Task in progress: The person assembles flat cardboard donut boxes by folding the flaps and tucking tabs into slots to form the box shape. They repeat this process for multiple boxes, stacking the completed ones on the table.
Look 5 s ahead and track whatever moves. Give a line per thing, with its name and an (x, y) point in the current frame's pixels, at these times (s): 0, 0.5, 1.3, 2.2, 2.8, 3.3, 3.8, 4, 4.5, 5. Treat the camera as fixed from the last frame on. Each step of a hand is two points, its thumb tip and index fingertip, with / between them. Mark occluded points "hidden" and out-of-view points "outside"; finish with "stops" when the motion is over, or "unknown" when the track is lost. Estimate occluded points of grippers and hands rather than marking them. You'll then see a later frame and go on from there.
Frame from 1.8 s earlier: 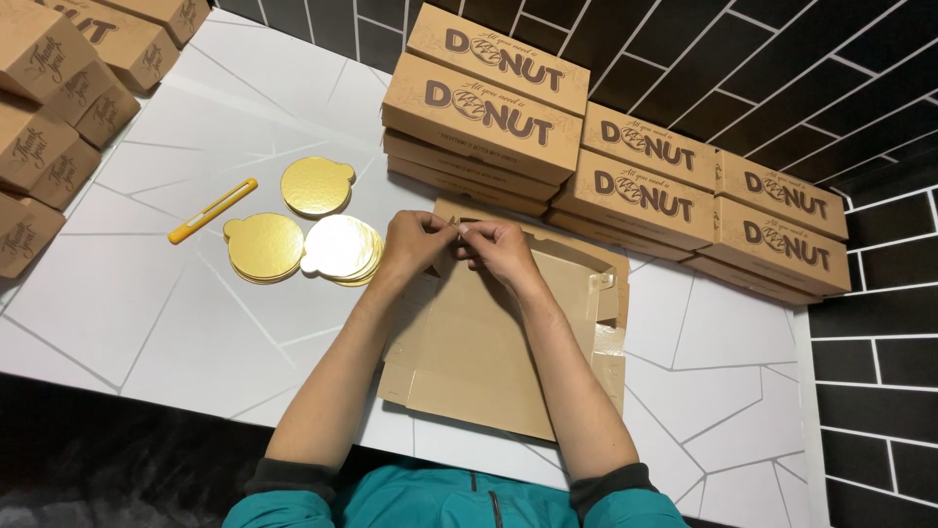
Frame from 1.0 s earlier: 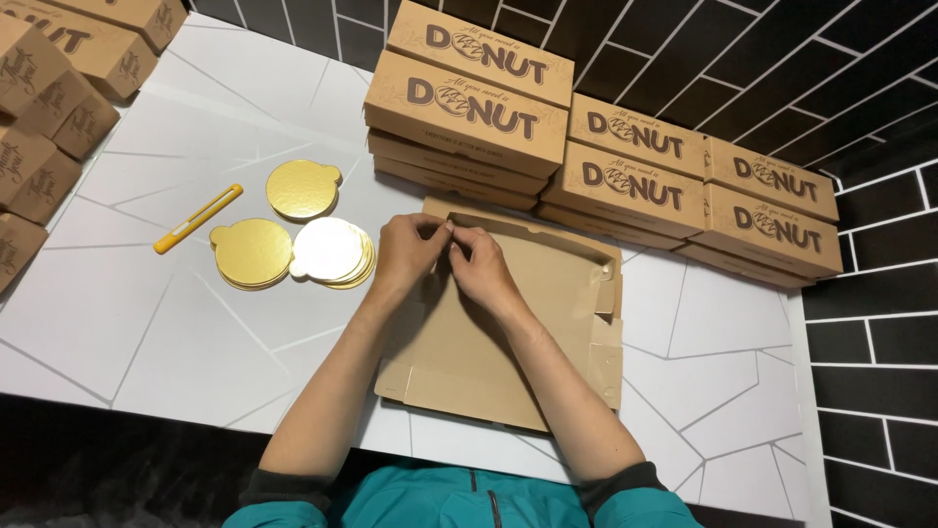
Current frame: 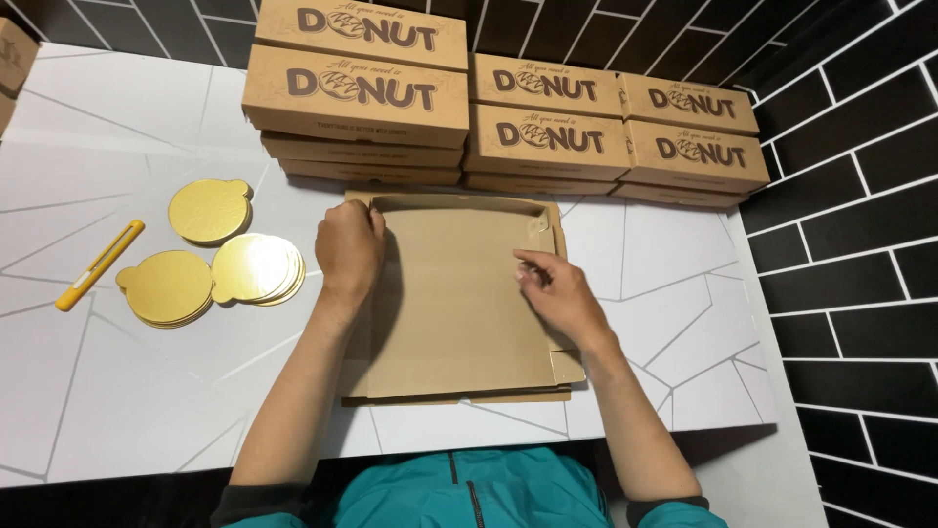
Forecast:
left hand: (366, 214)/(366, 230) (512, 327)/(504, 294) (525, 339)/(522, 306) (549, 284)/(542, 301) (543, 275)/(538, 289) (556, 294)/(539, 313) (558, 291)/(545, 289) (550, 295)/(543, 290) (548, 296)/(546, 289) (543, 310)/(531, 297)
right hand: (522, 281)/(514, 256) (569, 293)/(569, 274) (562, 275)/(555, 266) (550, 303)/(552, 285) (565, 316)/(564, 300) (559, 295)/(556, 280) (561, 295)/(556, 277) (565, 297)/(563, 277) (559, 290)/(556, 287) (563, 286)/(556, 286)

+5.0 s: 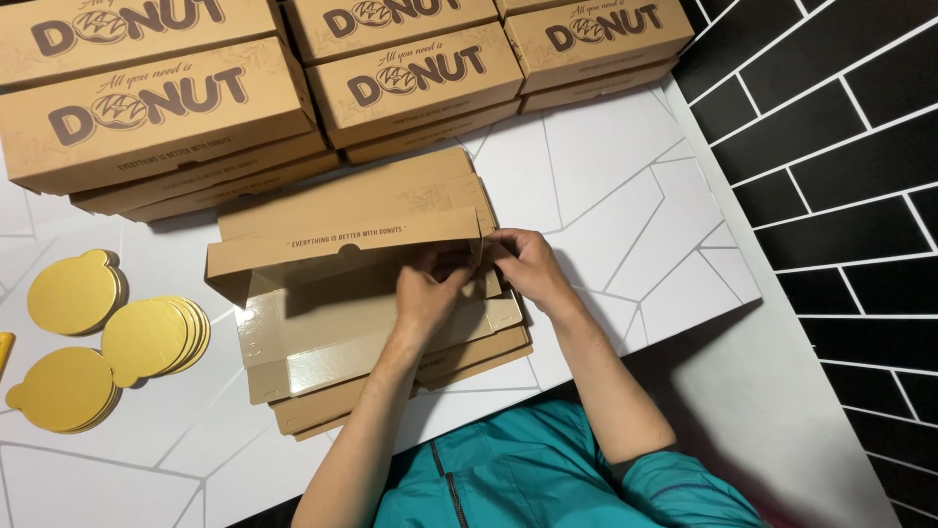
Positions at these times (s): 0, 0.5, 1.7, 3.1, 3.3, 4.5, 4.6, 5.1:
foldable brown cardboard donut box: (366, 301) (365, 298) (365, 302) (368, 300) (368, 300) (362, 297) (362, 298) (356, 284)
left hand: (471, 275)/(459, 263) (476, 267)/(464, 250) (475, 275)/(481, 280) (494, 338)/(476, 324) (492, 337)/(479, 324) (496, 305)/(474, 300) (498, 311)/(475, 303) (345, 303)/(339, 309)
right hand: (483, 243)/(476, 245) (478, 255)/(473, 251) (479, 267)/(470, 267) (477, 277)/(476, 275) (478, 277)/(476, 274) (478, 280)/(477, 275) (477, 280)/(474, 269) (456, 284)/(475, 262)

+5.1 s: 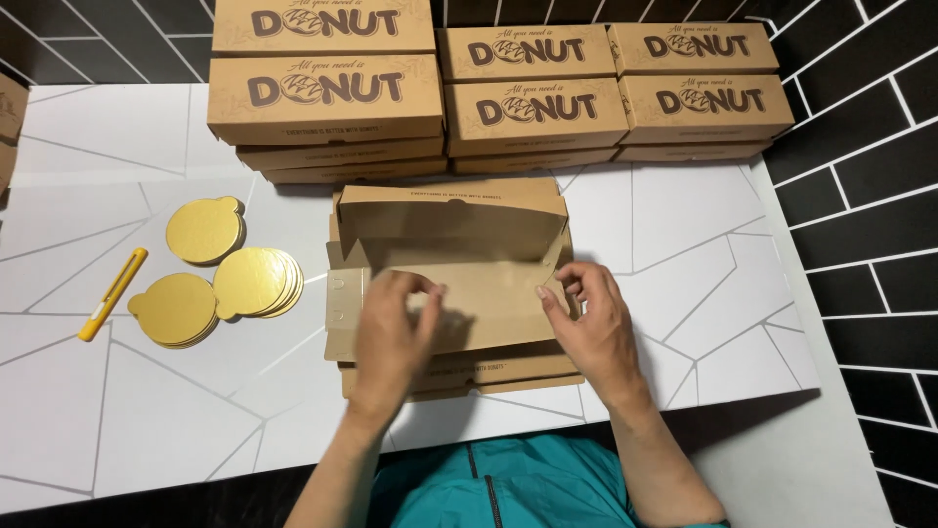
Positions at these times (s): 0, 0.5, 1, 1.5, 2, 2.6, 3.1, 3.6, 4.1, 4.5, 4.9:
foldable brown cardboard donut box: (451, 273) (451, 267) (457, 271) (458, 268) (462, 269) (466, 271) stops
left hand: (440, 286)/(431, 291) (340, 258)/(304, 220) (359, 273)/(336, 255) (365, 285)/(349, 269) (367, 286)/(362, 271) (361, 290)/(334, 287) (353, 276)/(354, 281) (352, 273)/(362, 279) stops
right hand: (541, 294)/(563, 278) (447, 340)/(440, 299) (447, 316)/(445, 266) (463, 316)/(452, 265) (368, 279)/(385, 260) (371, 272)/(389, 287) (368, 290)/(407, 301) (375, 304)/(367, 273) (374, 295)/(361, 256) (379, 294)/(369, 262) (372, 298)/(367, 264)

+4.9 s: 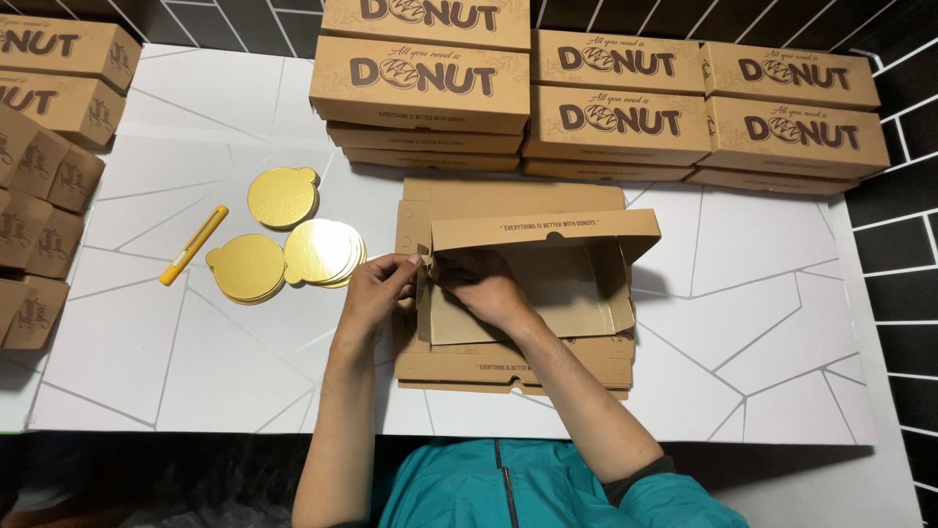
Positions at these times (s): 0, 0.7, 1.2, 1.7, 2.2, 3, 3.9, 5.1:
left hand: (419, 258)/(422, 262) (426, 261)/(426, 264) (427, 260)/(426, 262) (428, 260)/(427, 257) (428, 264)/(425, 254) (432, 285)/(419, 262) (422, 286)/(420, 282) (417, 284)/(424, 295)
right hand: (434, 284)/(432, 250) (419, 276)/(430, 260) (422, 278)/(428, 254) (441, 276)/(448, 288) (436, 284)/(442, 305) (421, 358)/(439, 305) (430, 334)/(437, 330) (430, 292)/(432, 311)

